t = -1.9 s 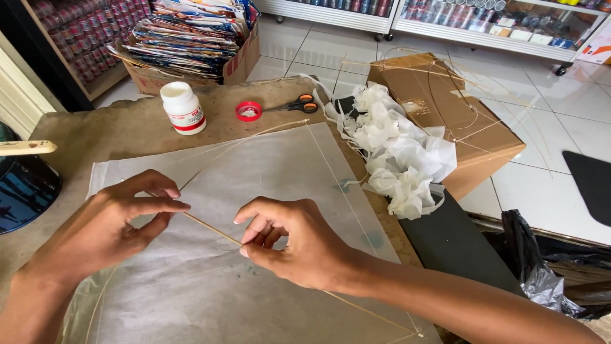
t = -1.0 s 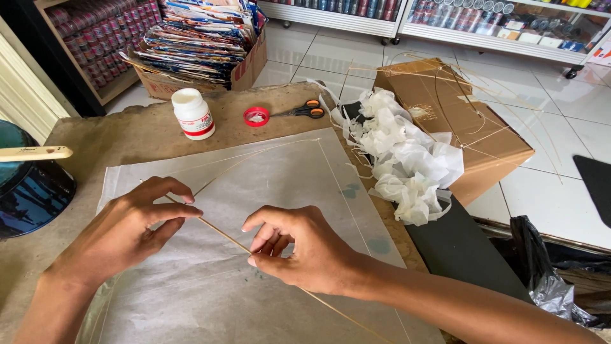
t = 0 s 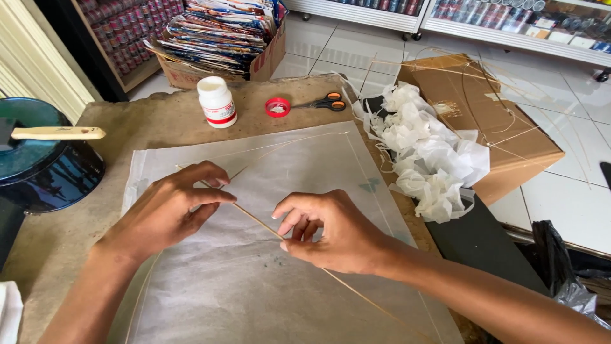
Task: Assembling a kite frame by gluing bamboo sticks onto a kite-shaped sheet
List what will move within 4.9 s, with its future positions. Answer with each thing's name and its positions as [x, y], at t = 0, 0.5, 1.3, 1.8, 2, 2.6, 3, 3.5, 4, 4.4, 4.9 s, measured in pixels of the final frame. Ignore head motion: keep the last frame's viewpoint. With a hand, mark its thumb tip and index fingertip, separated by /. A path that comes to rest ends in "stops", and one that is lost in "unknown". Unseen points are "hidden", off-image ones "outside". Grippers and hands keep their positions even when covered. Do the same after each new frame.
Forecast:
bamboo kite frame with string outline: [282, 239] [282, 235] [282, 236] [283, 241] [283, 242] [285, 246] [285, 247] [285, 250] stops
left hand: [217, 204]/[236, 202] [213, 201]/[229, 209] [215, 206]/[226, 214] [218, 211]/[224, 221] [219, 210]/[225, 222] [221, 211]/[221, 226] [221, 212]/[226, 225] [219, 217]/[231, 223] [219, 216]/[229, 224] [218, 215]/[228, 224] [214, 221]/[229, 227]
right hand: [283, 246]/[275, 223] [291, 242]/[275, 220] [290, 243]/[269, 221] [290, 247]/[269, 227] [291, 247]/[270, 228] [294, 251]/[271, 230] [293, 251]/[269, 230] [294, 254]/[268, 232] stops

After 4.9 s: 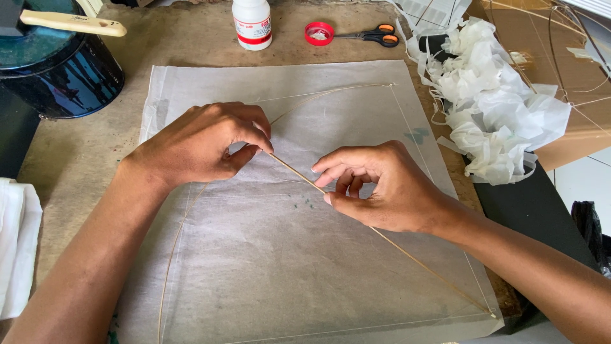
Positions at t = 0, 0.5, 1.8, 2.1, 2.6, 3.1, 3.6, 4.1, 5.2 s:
left hand: [250, 149]/[266, 159] [250, 148]/[265, 161] [249, 148]/[270, 159] [250, 146]/[271, 157] [253, 144]/[270, 156] [254, 145]/[264, 159] [255, 147]/[258, 161] [252, 150]/[275, 157] [265, 158]/[270, 157]
right hand: [334, 197]/[310, 170] [335, 198]/[309, 171] [334, 200]/[309, 174] [334, 199]/[309, 172] [335, 201]/[312, 172] [336, 202]/[313, 174] [334, 202]/[313, 179] [359, 234]/[323, 187] [372, 248]/[341, 216]

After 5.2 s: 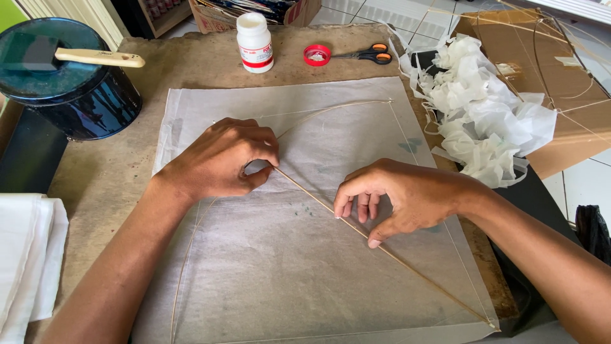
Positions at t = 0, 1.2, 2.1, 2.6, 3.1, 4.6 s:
left hand: [268, 170]/[272, 169] [269, 167]/[275, 169] [274, 177]/[278, 168] [316, 226]/[322, 194] [314, 228]/[338, 177] [302, 220]/[339, 214]
right hand: [368, 252]/[339, 222] [382, 258]/[351, 228] [382, 258]/[348, 227] [383, 257]/[353, 229] [382, 257]/[350, 228] [392, 254]/[376, 231]

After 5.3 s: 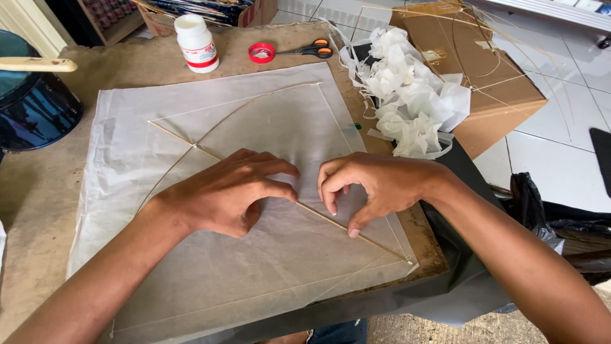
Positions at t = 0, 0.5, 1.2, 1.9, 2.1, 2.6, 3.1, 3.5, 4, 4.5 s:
left hand: [250, 204]/[300, 204] [248, 204]/[304, 201] [250, 206]/[294, 205] [248, 204]/[302, 203] [245, 204]/[284, 191] [247, 203]/[264, 193] [250, 203]/[278, 188] [270, 211]/[281, 187] [270, 211]/[280, 185] [263, 211]/[266, 185]
right hand: [351, 239]/[338, 213] [374, 254]/[352, 227] [382, 250]/[359, 219] [328, 230]/[323, 212] [327, 232]/[321, 212] [306, 213]/[301, 200] [305, 210]/[302, 196] [303, 208]/[296, 198] [302, 207]/[283, 200] [296, 205]/[281, 178]

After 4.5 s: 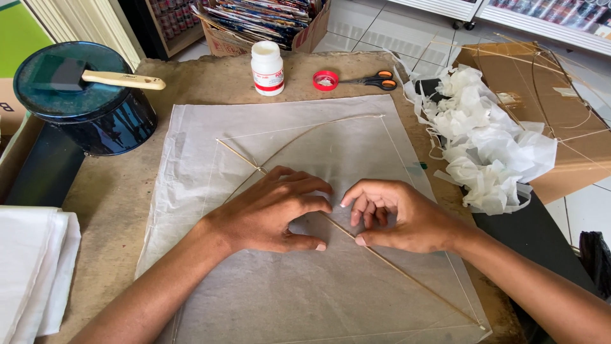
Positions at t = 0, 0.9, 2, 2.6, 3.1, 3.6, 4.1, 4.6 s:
bamboo kite frame with string outline: [329, 219] [329, 221] [315, 210] [313, 206] [314, 208] [314, 207] [314, 209] [309, 207]
left hand: [326, 246]/[330, 218] [322, 246]/[334, 231] [274, 171]/[289, 159] [220, 134]/[234, 118] [209, 138]/[225, 126] [211, 140]/[225, 129] [209, 139]/[224, 129] [197, 135]/[215, 122]
right hand: [358, 243]/[344, 212] [345, 235]/[338, 193] [327, 223]/[316, 183] [319, 215]/[310, 190] [319, 215]/[307, 190] [294, 194]/[278, 182] [268, 167]/[260, 160] [254, 174]/[236, 161]

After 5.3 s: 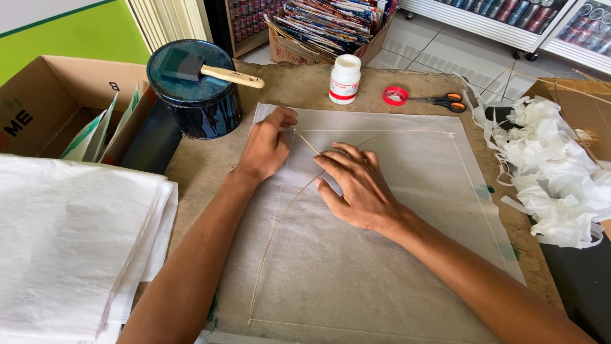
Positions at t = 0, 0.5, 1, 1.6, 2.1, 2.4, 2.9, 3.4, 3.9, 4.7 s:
left hand: [277, 133]/[296, 114] [284, 136]/[291, 113] [283, 137]/[292, 116] [281, 135]/[291, 116] [282, 137]/[299, 125] [280, 139]/[303, 125] [283, 137]/[302, 136] [282, 140]/[300, 147] [288, 144]/[305, 150] [321, 177]/[309, 159]
right hand: [320, 183]/[313, 162] [320, 186]/[313, 161] [322, 186]/[314, 163] [322, 186]/[314, 164] [321, 187]/[313, 164] [320, 191]/[309, 164] [322, 193]/[307, 163] [322, 196]/[313, 158] [323, 195]/[311, 155] [343, 195]/[329, 154]

